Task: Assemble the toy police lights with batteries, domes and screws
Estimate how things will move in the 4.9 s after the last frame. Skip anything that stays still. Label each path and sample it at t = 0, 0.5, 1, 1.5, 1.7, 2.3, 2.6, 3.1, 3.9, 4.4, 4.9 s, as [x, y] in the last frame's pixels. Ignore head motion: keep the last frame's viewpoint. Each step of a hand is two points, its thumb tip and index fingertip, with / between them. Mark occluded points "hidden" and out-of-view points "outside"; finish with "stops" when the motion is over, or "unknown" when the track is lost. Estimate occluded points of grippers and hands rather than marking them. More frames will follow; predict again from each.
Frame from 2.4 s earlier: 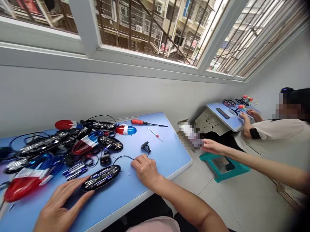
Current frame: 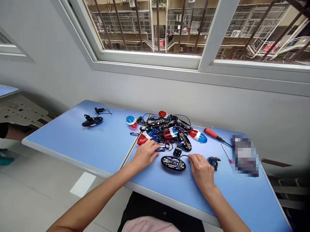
blue AA battery: [160, 150] [160, 150] [162, 153] [182, 160] [191, 155] [184, 157] [184, 159] [183, 160] [183, 159] [184, 158] [186, 157]
left hand: [157, 151]/[159, 148] [158, 150]/[160, 149] [161, 154]/[165, 151] [178, 158]/[180, 155] [172, 153]/[172, 149] [169, 169]/[172, 158] [170, 171]/[173, 160] [170, 171]/[173, 160] [171, 175]/[172, 158] [169, 175]/[173, 158] [168, 174]/[172, 161]
right hand: [191, 157]/[189, 158] [193, 154]/[190, 154] [192, 158]/[189, 155] [190, 161]/[187, 159] [197, 155]/[195, 154] [191, 157]/[189, 157] [190, 159]/[189, 158] [189, 159]/[188, 158] [188, 158]/[187, 158] [189, 157]/[188, 157] [197, 156]/[194, 154]

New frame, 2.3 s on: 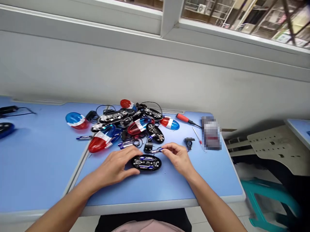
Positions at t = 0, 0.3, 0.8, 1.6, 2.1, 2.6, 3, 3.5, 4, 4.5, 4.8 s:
blue AA battery: [156, 151] [157, 153] [155, 154] [156, 153] [157, 151] [160, 148] [159, 144] stops
left hand: [139, 169]/[143, 156] [141, 171]/[144, 157] [142, 171]/[144, 158] [143, 175]/[143, 155] [141, 177]/[145, 155] [139, 176]/[143, 158] [136, 176]/[142, 160] [136, 174]/[141, 156] [136, 173]/[142, 157] [137, 173]/[140, 156] [121, 145]/[123, 143]
right hand: [163, 150]/[162, 149] [163, 152]/[162, 151] [161, 153]/[160, 151] [160, 152]/[159, 151] [161, 150]/[161, 149] [170, 146]/[167, 144] [177, 152]/[173, 152] [165, 150]/[163, 153] [164, 163]/[163, 166] [165, 162]/[162, 163] [168, 154]/[166, 154]

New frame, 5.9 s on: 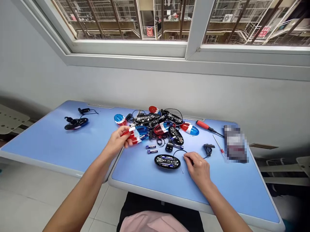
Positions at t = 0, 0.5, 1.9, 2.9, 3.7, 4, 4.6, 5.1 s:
red, white and blue dome: [135, 134] [163, 153] [159, 149] [167, 163] [170, 153] [169, 153] hidden hidden
left hand: [134, 132]/[134, 132] [162, 160]/[167, 147] [160, 156]/[160, 144] [163, 168]/[172, 159] [165, 164]/[171, 150] [167, 162]/[169, 150] [167, 166]/[169, 156] [165, 168]/[168, 153]
right hand: [186, 156]/[184, 157] [187, 156]/[184, 158] [187, 157]/[184, 158] [186, 156]/[183, 157] [178, 161]/[176, 152] [180, 159]/[174, 153] [193, 148]/[188, 146] [197, 180]/[192, 177]

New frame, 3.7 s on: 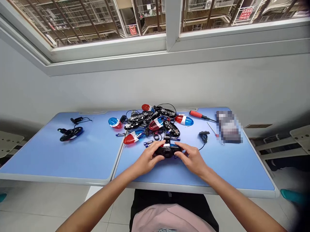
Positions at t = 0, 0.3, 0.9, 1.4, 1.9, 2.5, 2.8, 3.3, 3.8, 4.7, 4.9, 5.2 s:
small clear and red screwdriver: [216, 135] [216, 135] [216, 135] [216, 135] [216, 135] [216, 135] [216, 135] [216, 135] [216, 135] [216, 137] [217, 138] [211, 143]
left hand: [163, 156]/[167, 142] [165, 154]/[166, 143] [165, 158]/[167, 148] [165, 160]/[165, 146] [166, 158]/[169, 145] stops
right hand: [176, 151]/[172, 143] [177, 149]/[171, 144] [189, 137]/[184, 136] [195, 166]/[190, 163] [189, 161]/[187, 164] [178, 148]/[179, 153] [177, 147]/[179, 153] [180, 145]/[178, 146] [178, 147]/[176, 149] [222, 144]/[227, 144] [221, 145]/[225, 146] [218, 150]/[221, 153]

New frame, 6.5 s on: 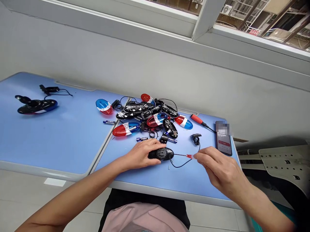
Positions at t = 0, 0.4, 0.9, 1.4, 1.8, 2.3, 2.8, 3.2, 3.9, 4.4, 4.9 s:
small clear and red screwdriver: [188, 156] [182, 149] [185, 146] [183, 147] [185, 151] [184, 151] [183, 151] [181, 153] [180, 153] [179, 150] [181, 148]
right hand: [207, 159]/[193, 157] [184, 147]/[191, 149] [191, 144]/[195, 147] [186, 146]/[191, 146] [187, 148]/[189, 148] [201, 154]/[193, 152] [185, 150]/[191, 150] [182, 153]/[181, 149] [179, 151]/[184, 152] [178, 151]/[179, 150] [178, 143]/[185, 150]

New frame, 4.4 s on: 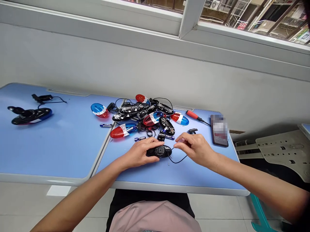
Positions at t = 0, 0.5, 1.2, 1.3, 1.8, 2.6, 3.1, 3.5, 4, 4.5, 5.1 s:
small clear and red screwdriver: [176, 145] [178, 142] [179, 141] [187, 137] [194, 132] [192, 135] [188, 161] [174, 154] hidden hidden [186, 148]
left hand: [158, 158]/[166, 144] [158, 158]/[166, 144] [159, 158]/[163, 144] [158, 158]/[161, 144] [148, 154]/[164, 156] [162, 160]/[164, 144] [160, 154]/[163, 141] stops
right hand: [174, 145]/[176, 145] [174, 138]/[182, 144] [176, 137]/[179, 141] [186, 133]/[186, 137] [199, 126]/[197, 130] [196, 130]/[194, 135] [179, 159]/[175, 158] [177, 153]/[174, 156] [175, 146]/[175, 149] [173, 142]/[178, 148] [193, 149]/[186, 143]

